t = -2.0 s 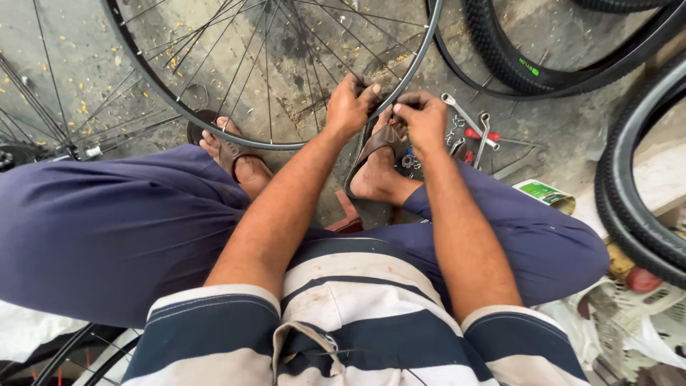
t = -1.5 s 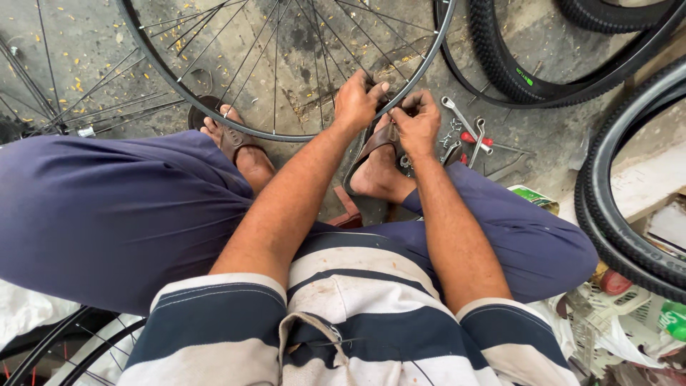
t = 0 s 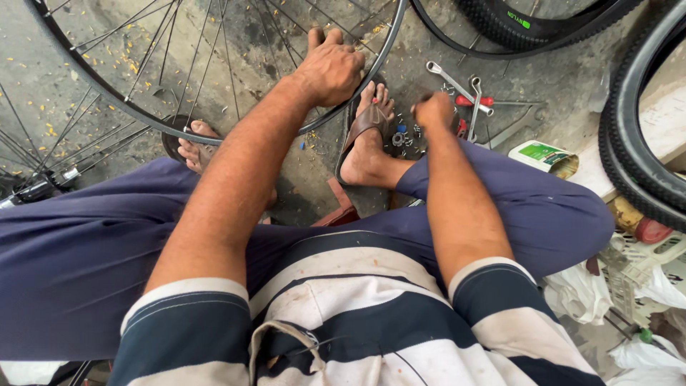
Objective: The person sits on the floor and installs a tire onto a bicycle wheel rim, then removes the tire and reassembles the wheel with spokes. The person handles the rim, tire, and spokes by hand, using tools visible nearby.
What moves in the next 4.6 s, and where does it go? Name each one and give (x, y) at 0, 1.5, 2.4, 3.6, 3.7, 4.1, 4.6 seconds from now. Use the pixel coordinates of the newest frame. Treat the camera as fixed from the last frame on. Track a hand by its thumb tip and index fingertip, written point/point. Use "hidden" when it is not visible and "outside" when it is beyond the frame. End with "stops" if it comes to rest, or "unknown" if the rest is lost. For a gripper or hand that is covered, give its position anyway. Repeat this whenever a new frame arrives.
spoked bicycle wheel rim with hub: (214, 38) (219, 22) (213, 2) outside outside outside outside
left hand: (358, 75)/(352, 72) (365, 67)/(357, 66) (363, 68)/(361, 65) (321, 65)/(301, 62) (329, 63)/(303, 63) (325, 75)/(316, 77) (350, 68)/(338, 63)
right hand: (412, 103)/(421, 100) (400, 111)/(402, 107) (453, 95)/(454, 97) (424, 72)/(428, 71) (430, 62)/(434, 59) (429, 28)/(417, 30) (379, 92)/(380, 92)

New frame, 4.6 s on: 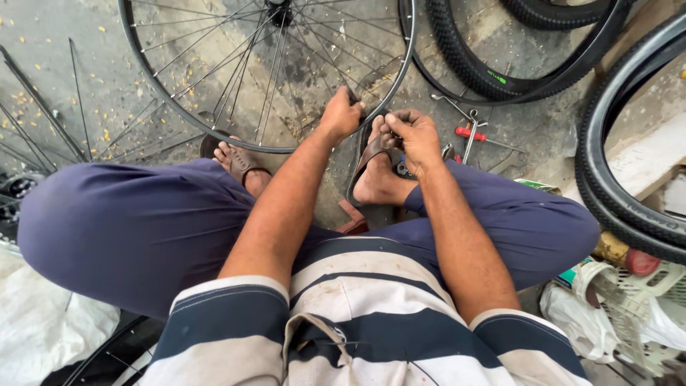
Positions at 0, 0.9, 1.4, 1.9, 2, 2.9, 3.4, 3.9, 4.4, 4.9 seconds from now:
spoked bicycle wheel rim with hub: (273, 38) (278, 51) (278, 50) (275, 33) (276, 26) (274, 52) (287, 16) stops
left hand: (365, 101)/(355, 99) (367, 104)/(355, 97) (365, 105)/(355, 99) (369, 112)/(353, 98) (369, 113)/(355, 97) (366, 115)/(348, 100) (371, 111)/(353, 96) (372, 108)/(349, 100) (246, 42)/(246, 36) (248, 45)/(249, 43)
right hand: (391, 117)/(390, 117) (369, 121)/(370, 117) (368, 121)/(371, 117) (372, 126)/(371, 121) (377, 123)/(374, 117) (388, 110)/(384, 108) (388, 113)/(384, 113) (387, 111)/(383, 110) (378, 121)/(373, 115) (379, 123)/(371, 114)

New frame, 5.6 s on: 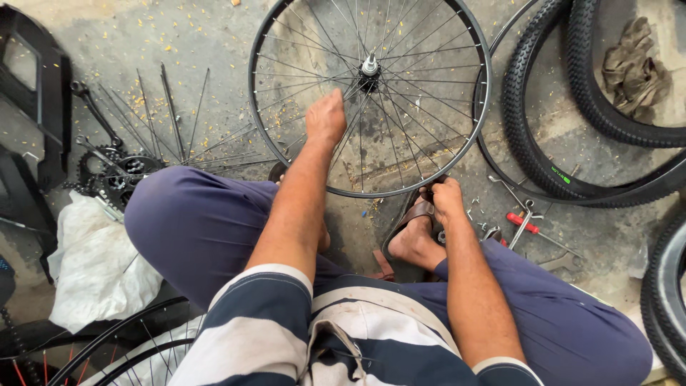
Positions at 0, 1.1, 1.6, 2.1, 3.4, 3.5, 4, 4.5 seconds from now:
spoked bicycle wheel rim with hub: (369, 80) (363, 93) (363, 92) (363, 91) (364, 80) (363, 79) (356, 87) (354, 103)
left hand: (335, 102)/(336, 100) (347, 142)/(350, 132) (349, 158)/(351, 146) (359, 175)/(360, 169) (388, 152)/(389, 145) (403, 149)/(405, 145) (437, 140)/(427, 143) (433, 154)/(426, 152)
right hand: (431, 187)/(423, 174) (423, 170)/(420, 167) (425, 170)/(424, 167) (427, 169)/(424, 164) (424, 167)/(421, 161) (422, 167)/(419, 162) (413, 179)/(411, 174) (440, 174)/(441, 171)

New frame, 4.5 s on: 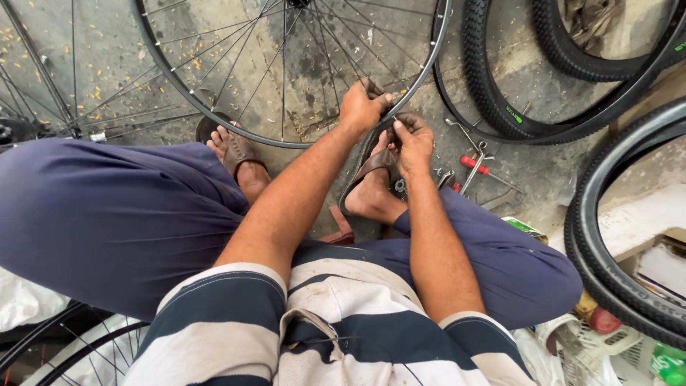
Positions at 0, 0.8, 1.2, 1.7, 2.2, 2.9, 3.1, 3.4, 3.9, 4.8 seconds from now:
spoked bicycle wheel rim with hub: (294, 34) (295, 39) (293, 34) (292, 25) (293, 22) (293, 14) (294, 13) (293, 13) (293, 17) (296, 19)
left hand: (389, 98)/(381, 95) (387, 101)/(379, 97) (385, 102)/(377, 98) (386, 104)/(368, 92) (382, 104)/(363, 91) (383, 105)/(361, 90) (383, 106)/(360, 92) (382, 104)/(359, 90) (384, 105)/(364, 88) (339, 112)/(327, 97)

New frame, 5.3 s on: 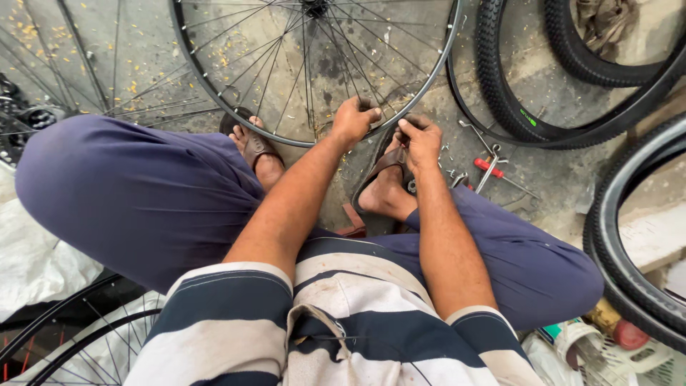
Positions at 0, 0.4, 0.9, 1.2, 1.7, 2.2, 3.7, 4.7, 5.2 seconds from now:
spoked bicycle wheel rim with hub: (315, 34) (314, 44) (314, 50) (313, 52) (315, 51) (315, 44) (315, 43) (310, 63) (307, 74)
right hand: (401, 118)/(402, 115) (395, 124)/(397, 121) (395, 126)/(398, 124) (390, 129)/(392, 127) (391, 126)/(393, 126) (393, 122)/(397, 119) (397, 124)/(395, 120) (399, 117)/(400, 111) (410, 117)/(408, 104)

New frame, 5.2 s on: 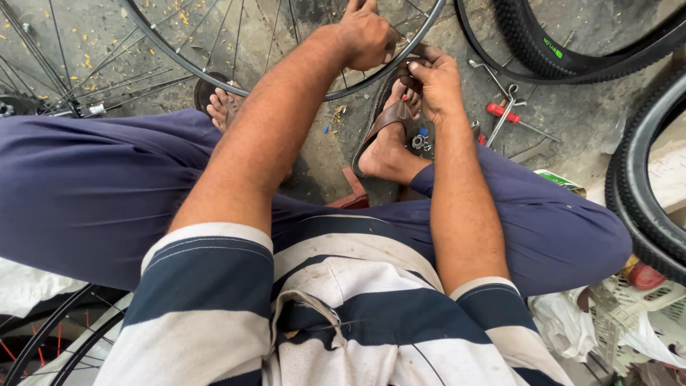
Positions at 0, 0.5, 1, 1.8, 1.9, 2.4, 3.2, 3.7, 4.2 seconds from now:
spoked bicycle wheel rim with hub: (284, 21) outside outside outside outside outside outside outside outside
left hand: (382, 57)/(387, 55) (387, 48)/(386, 43) outside (303, 72)/(300, 53) (306, 69)/(302, 49) (352, 48)/(348, 26) (367, 49)/(355, 47) (374, 47)/(366, 50) (374, 47)/(364, 51)
right hand: (410, 64)/(407, 47) (397, 66)/(394, 56) (397, 62)/(396, 56) (395, 59)/(395, 50) (394, 57)/(394, 46) (392, 59)/(389, 46) (386, 76)/(388, 66) (381, 72)/(397, 67) (380, 71)/(398, 68)

